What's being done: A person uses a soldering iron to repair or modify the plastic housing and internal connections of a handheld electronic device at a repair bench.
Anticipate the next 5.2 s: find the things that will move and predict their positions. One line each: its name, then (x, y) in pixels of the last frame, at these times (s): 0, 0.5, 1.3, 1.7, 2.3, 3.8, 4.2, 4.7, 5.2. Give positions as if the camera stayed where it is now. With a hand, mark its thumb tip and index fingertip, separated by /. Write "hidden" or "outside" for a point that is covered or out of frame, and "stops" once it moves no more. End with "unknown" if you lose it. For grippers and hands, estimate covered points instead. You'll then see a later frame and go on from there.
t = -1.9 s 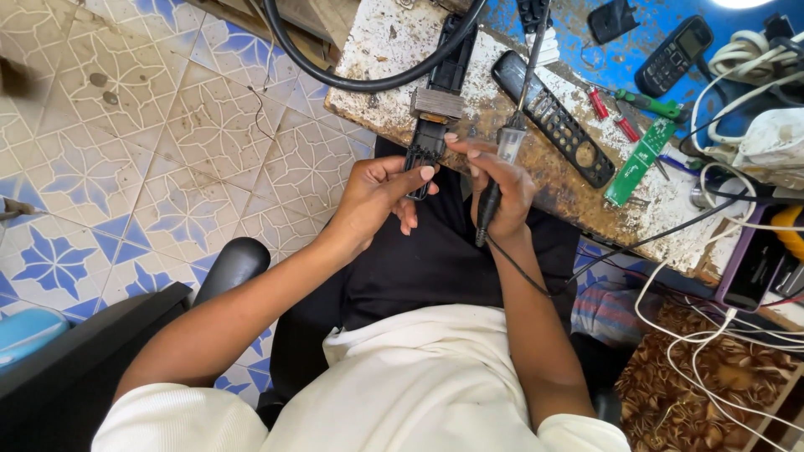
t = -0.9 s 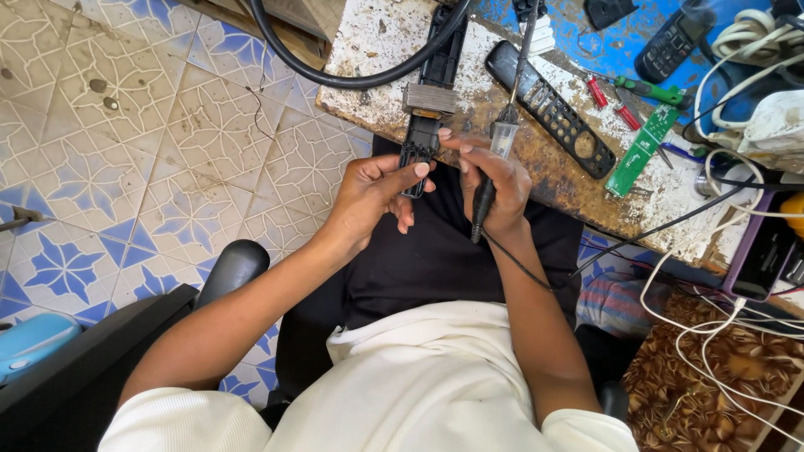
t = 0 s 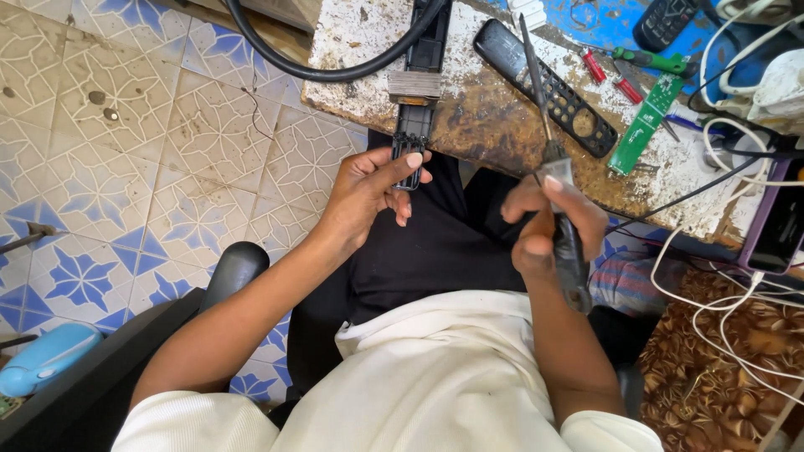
soldering iron: (557, 173) (562, 168) (529, 213) (527, 211) (526, 210) (554, 156) (440, 49) (531, 85) (594, 106)
small metal transformer block: (415, 87) (415, 87) (415, 87) (415, 87) (415, 87) (415, 87) (398, 81) (463, 98) (524, 102)
left hand: (417, 158)/(424, 162) (417, 156)/(427, 150) (415, 157)/(426, 151) (415, 157)/(426, 153) (414, 157)/(425, 153) (416, 157)/(427, 155) (417, 157)/(432, 156) (411, 152)/(431, 159) (401, 144)/(433, 160)
right hand: (533, 245)/(548, 177) (529, 209)/(543, 174) (543, 253)/(536, 210) (552, 222)/(531, 206) (555, 217)/(533, 207) (529, 192)/(527, 163) (409, 95)/(408, 68) (478, 118)/(491, 103) (536, 117)/(551, 106)

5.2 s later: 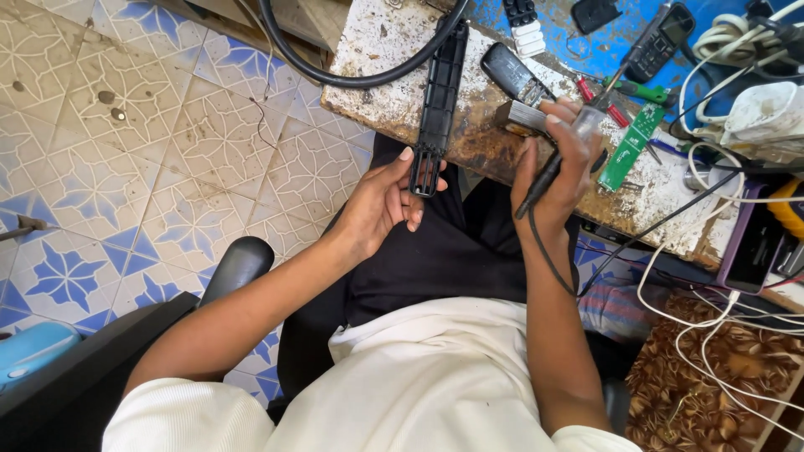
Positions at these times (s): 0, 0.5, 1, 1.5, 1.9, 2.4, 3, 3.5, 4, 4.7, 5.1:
soldering iron: (585, 123) (494, 130) (485, 102) (525, 98) (503, 106) (492, 123) (492, 125) (493, 119) (490, 118) stops
black remote back housing: (438, 107) (443, 111) (449, 113) (462, 119) (454, 115) (447, 111) (451, 105) (451, 102) (449, 96) stops
left hand: (410, 151)/(438, 168) (419, 158)/(441, 169) (427, 178)/(445, 182) (438, 193)/(446, 182) (431, 186)/(432, 169) (428, 167)/(427, 156) (430, 168)/(430, 163) (431, 175)/(434, 176) (425, 163)/(428, 166) stops
right hand: (534, 132)/(548, 121) (462, 154)/(465, 130) (422, 136)/(456, 94) (465, 140)/(492, 92) (465, 132)/(471, 101) (447, 135)/(457, 116) (444, 132)/(458, 118) (442, 126)/(463, 113) (447, 130)/(458, 115) stops

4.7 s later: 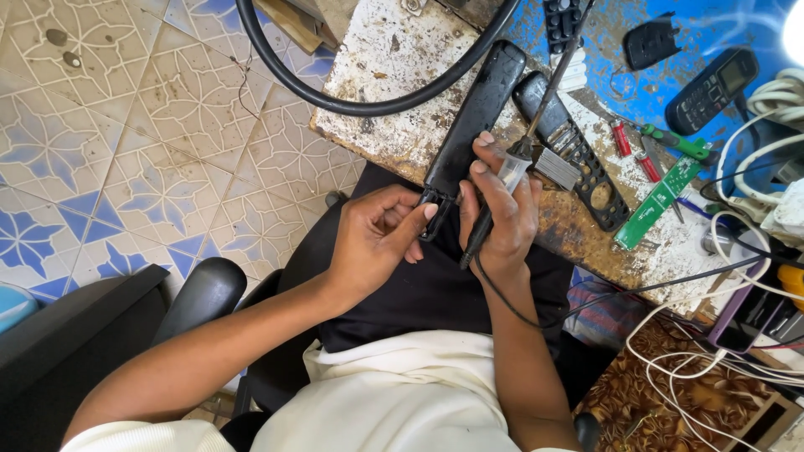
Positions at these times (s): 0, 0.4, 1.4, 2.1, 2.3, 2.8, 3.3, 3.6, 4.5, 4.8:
soldering iron: (510, 173) (508, 173) (508, 174) (511, 173) (553, 181) (588, 184) (572, 155) (540, 124) (530, 117) (563, 138)
small metal transformer block: (557, 169) (557, 169) (557, 169) (557, 169) (557, 169) (542, 166) (511, 151) (487, 139) (471, 127) (500, 144)
left hand: (427, 208)/(430, 214) (427, 209)/(430, 209) (430, 209)/(415, 167) (431, 207)/(429, 179) stops
right hand: (460, 171)/(473, 164) (461, 174)/(470, 165) (463, 175)/(470, 164) (471, 184)/(476, 165) (506, 224)/(545, 171) (513, 188)/(562, 167) (499, 166)/(539, 149) (465, 158)/(509, 124) (456, 155)/(500, 122) (497, 154)/(534, 141)

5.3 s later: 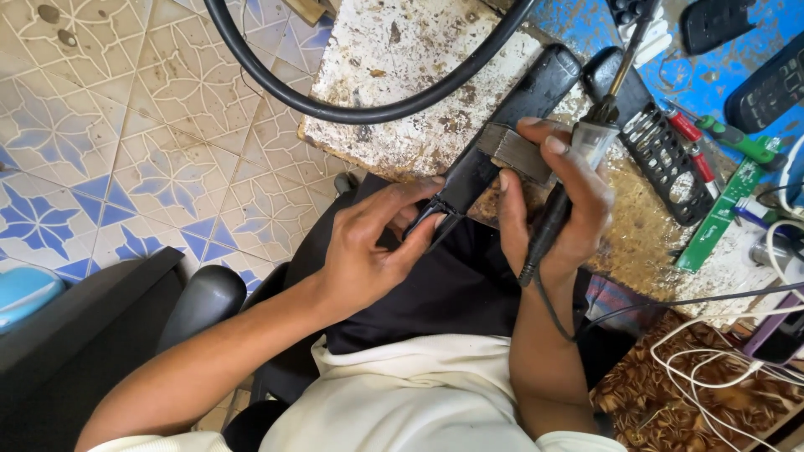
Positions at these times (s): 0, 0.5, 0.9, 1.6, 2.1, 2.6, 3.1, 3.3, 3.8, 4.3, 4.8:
soldering iron: (588, 147) (586, 142) (587, 140) (593, 146) (685, 292) (606, 260) (602, 251) (601, 253) (681, 269) (659, 246) (600, 217)
black remote back housing: (495, 146) (494, 142) (495, 141) (496, 146) (491, 147) (488, 145) (484, 146) (484, 147) (480, 150) (472, 150) (467, 152)
right hand: (505, 169)/(548, 149) (507, 170)/(548, 146) (506, 169)/(548, 147) (516, 180)/(556, 142) (738, 373)/(686, 301) (669, 282)/(661, 263) (661, 262)/(657, 250) (658, 264)/(654, 248) (753, 308)/(712, 268) (719, 258)/(704, 254) (655, 212)/(665, 212)

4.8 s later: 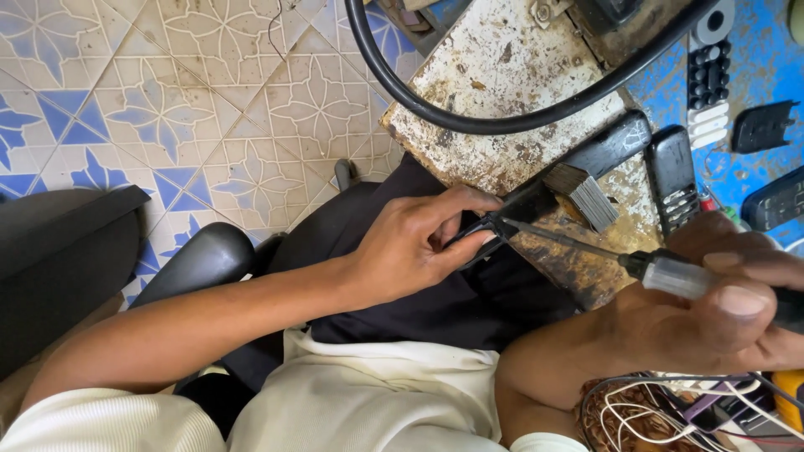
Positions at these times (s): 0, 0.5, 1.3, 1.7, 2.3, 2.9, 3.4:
soldering iron: (675, 277) (640, 274) (631, 284) (624, 285) (626, 288) stops
right hand: (751, 289)/(729, 287) (697, 281)/(707, 273) (677, 277)/(745, 284) (668, 279)/(710, 297) (664, 284)/(754, 296) (678, 289)/(708, 298) (679, 288)/(708, 295)

